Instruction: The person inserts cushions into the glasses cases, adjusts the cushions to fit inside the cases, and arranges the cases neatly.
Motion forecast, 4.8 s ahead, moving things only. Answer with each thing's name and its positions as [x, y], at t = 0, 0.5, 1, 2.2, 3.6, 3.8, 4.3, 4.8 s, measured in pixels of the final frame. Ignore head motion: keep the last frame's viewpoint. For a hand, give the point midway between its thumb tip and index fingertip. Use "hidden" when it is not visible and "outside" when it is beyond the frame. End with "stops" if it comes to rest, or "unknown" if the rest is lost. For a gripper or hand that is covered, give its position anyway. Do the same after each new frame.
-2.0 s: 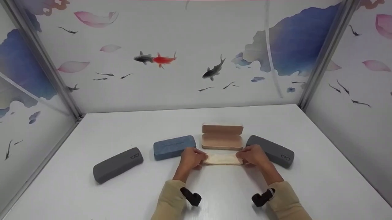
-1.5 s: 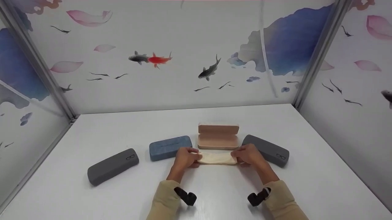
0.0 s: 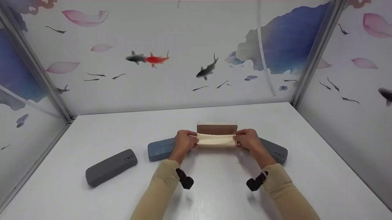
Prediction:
left hand: [201, 138] [201, 135] [201, 134] [201, 134] [203, 125] [203, 126] [202, 133] [202, 134]

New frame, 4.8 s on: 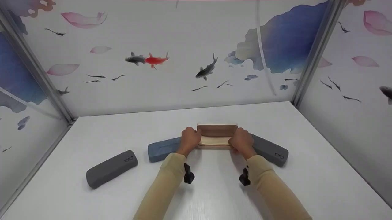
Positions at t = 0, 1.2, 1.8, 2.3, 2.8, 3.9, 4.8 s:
left hand: [202, 134] [203, 132] [207, 126] [206, 127] [205, 128] [204, 132] [203, 135]
right hand: [236, 143] [238, 133] [238, 121] [235, 124] [236, 125] [235, 132] [233, 138]

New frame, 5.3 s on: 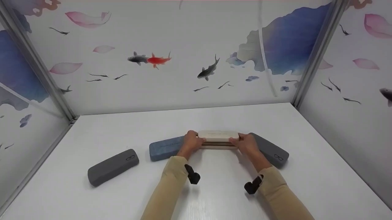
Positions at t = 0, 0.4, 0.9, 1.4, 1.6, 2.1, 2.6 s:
left hand: [204, 136] [202, 138] [202, 141] [204, 133] [207, 131] [215, 129] [227, 131]
right hand: [235, 136] [236, 137] [236, 139] [239, 137] [241, 134] [247, 133] [255, 136]

